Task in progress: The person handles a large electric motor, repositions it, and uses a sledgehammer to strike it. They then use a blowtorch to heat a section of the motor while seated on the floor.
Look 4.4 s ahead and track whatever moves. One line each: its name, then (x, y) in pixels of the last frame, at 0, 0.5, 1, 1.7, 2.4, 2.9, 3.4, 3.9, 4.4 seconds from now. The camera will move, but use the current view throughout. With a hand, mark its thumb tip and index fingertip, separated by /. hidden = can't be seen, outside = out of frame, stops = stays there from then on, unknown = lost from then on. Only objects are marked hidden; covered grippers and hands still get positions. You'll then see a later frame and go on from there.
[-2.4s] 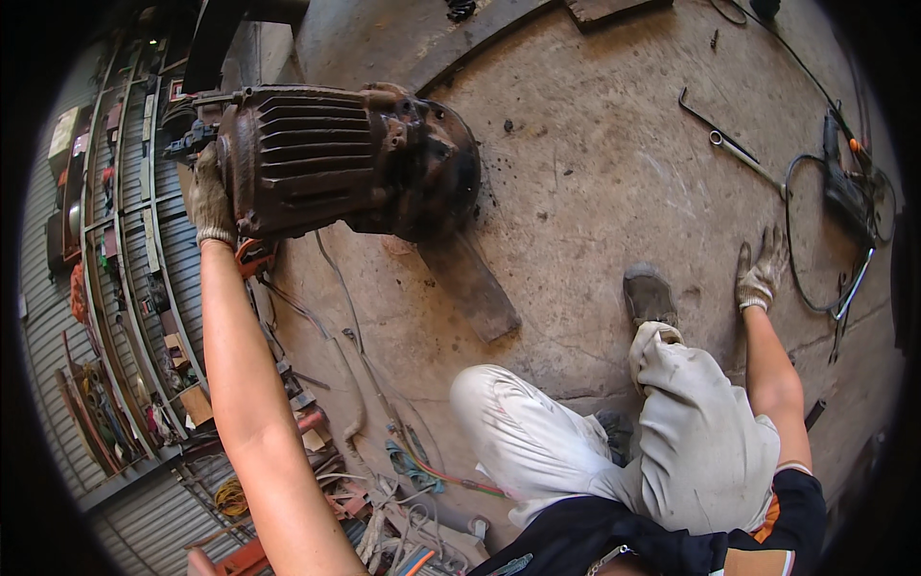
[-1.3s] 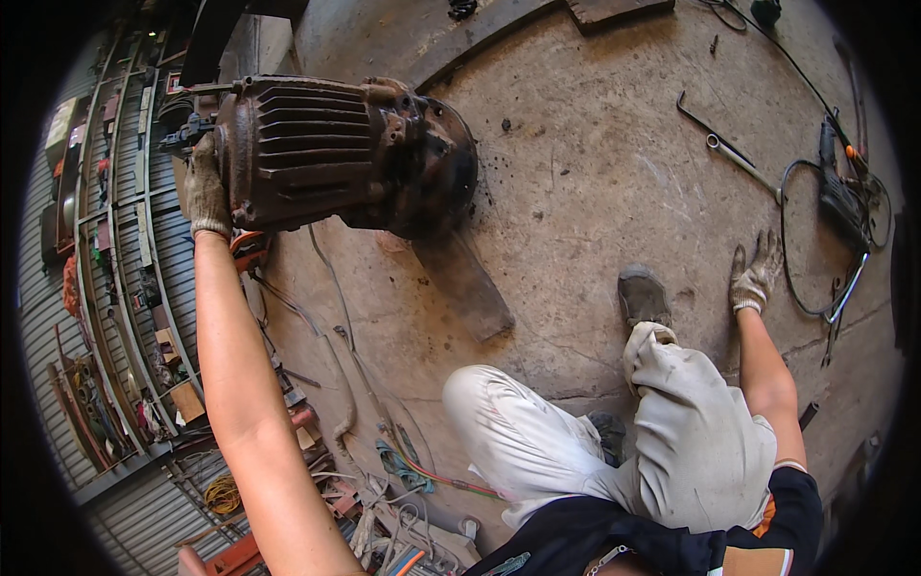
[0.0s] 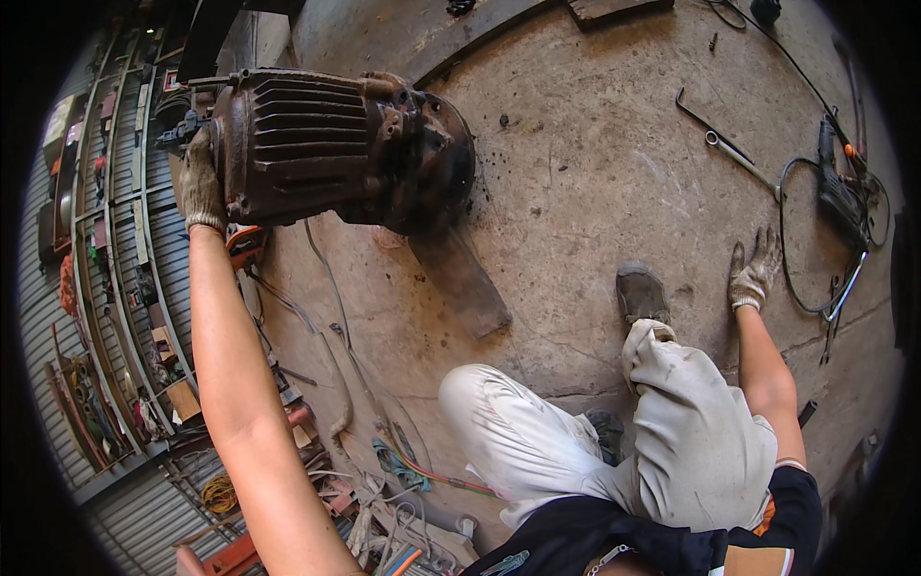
left hand: (195, 133)/(207, 129) (198, 133)/(206, 129) (200, 133)/(204, 130) (194, 133)/(195, 139) (194, 130)/(215, 126) (190, 128)/(201, 143) (191, 127)/(199, 156) (190, 131)/(199, 132) (190, 132)/(204, 132)

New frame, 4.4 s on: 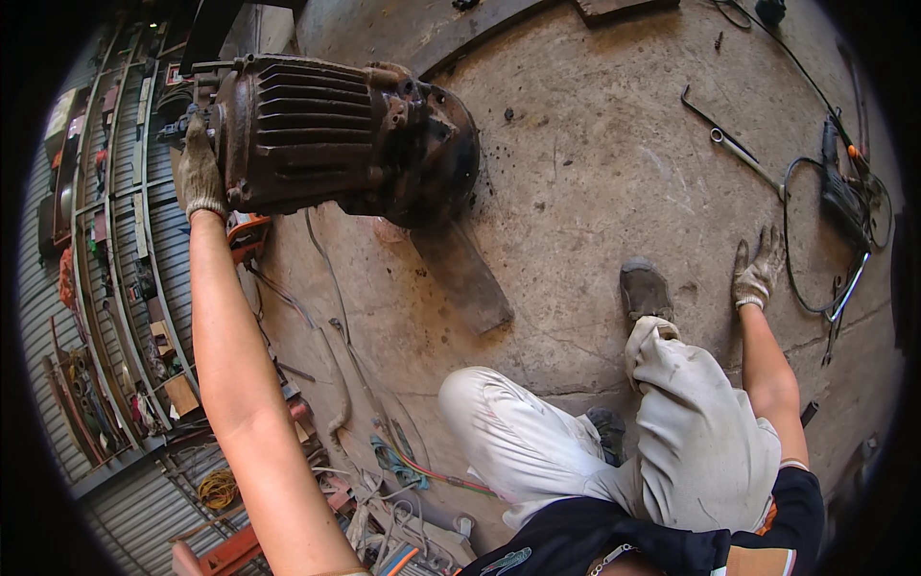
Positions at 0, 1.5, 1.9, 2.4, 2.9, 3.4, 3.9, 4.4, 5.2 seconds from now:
left hand: (192, 120)/(206, 122) (195, 118)/(197, 136) (194, 121)/(195, 128) (188, 119)/(203, 122) (185, 121)/(201, 120) (143, 192)/(163, 159) (380, 250)/(447, 205) (445, 239)/(511, 219) (507, 231)/(542, 209)
right hand: (745, 242)/(767, 226) (744, 242)/(767, 225) (744, 242)/(767, 225) (745, 243)/(767, 225) (745, 242)/(768, 224) (745, 244)/(768, 228) (612, 215)/(604, 202) (550, 233)/(550, 223) (579, 218)/(581, 216)

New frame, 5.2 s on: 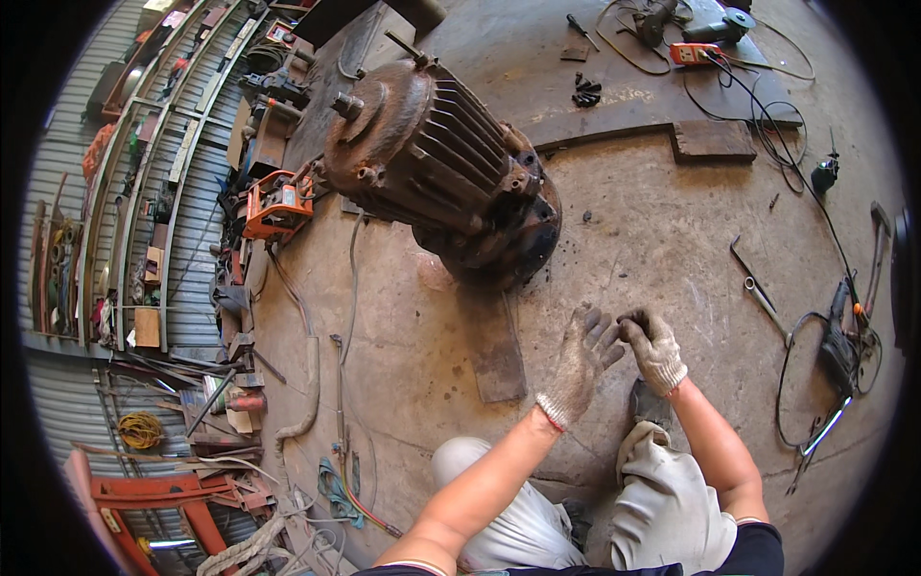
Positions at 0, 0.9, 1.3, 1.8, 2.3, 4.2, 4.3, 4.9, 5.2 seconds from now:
left hand: (571, 316)/(597, 308) (585, 326)/(607, 322) (588, 328)/(606, 323) (545, 305)/(533, 276) (384, 76)/(320, 77) (336, 75)/(318, 102) (336, 74)/(317, 102) (332, 75)/(318, 103) (326, 78)/(328, 97)
right hand: (625, 324)/(624, 323) (625, 331)/(622, 333) (622, 340)/(619, 339) (656, 320)/(652, 342) (656, 332)/(659, 337) (655, 345)/(662, 348) stops

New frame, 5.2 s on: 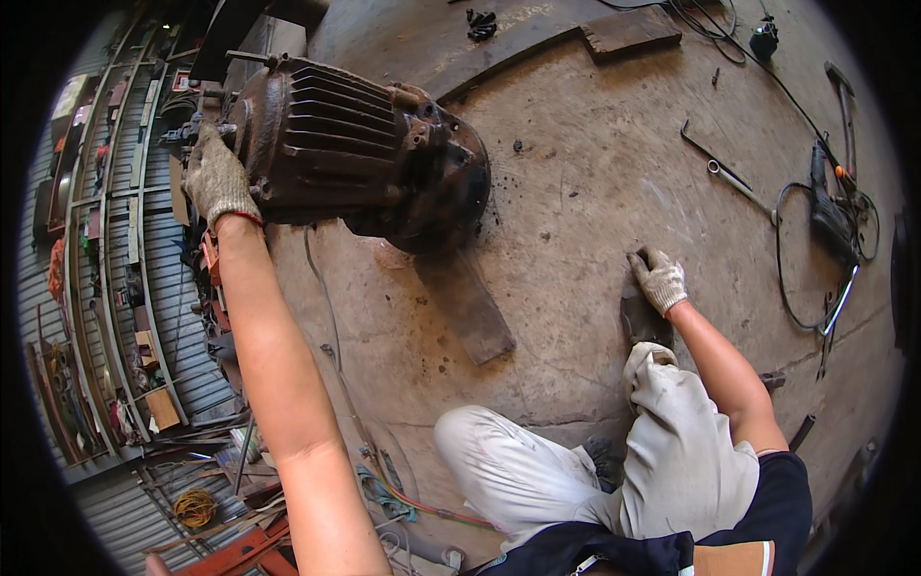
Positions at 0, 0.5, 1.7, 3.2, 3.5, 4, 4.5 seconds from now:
large rusty finned electric motor: (360, 153) (359, 152) (359, 154) (379, 147) (385, 146) (384, 144) (374, 139)
right hand: (631, 257)/(640, 256) (631, 257)/(640, 257) (631, 257)/(640, 257) (485, 168)/(480, 141) (478, 226)/(471, 206) (563, 272)/(565, 259) (714, 252)/(735, 230)

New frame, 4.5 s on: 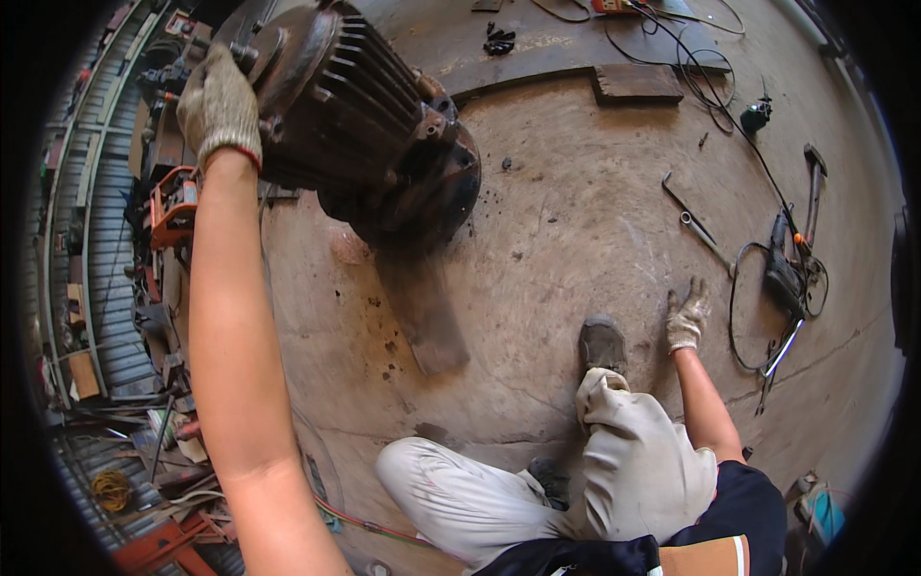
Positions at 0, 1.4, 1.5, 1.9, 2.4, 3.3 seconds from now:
large rusty finned electric motor: (367, 122) (364, 128) (360, 133) (354, 136) (357, 121) (343, 141)
left hand: (216, 49)/(215, 64) (216, 47)/(213, 67) (230, 48)/(208, 70) (235, 58)/(214, 87) (205, 67)/(209, 78) (230, 56)/(228, 59)
right hand: (670, 294)/(692, 277) (667, 303)/(692, 287) (667, 304)/(692, 288) (669, 305)/(693, 287) (674, 297)/(697, 282) (667, 332)/(688, 312)

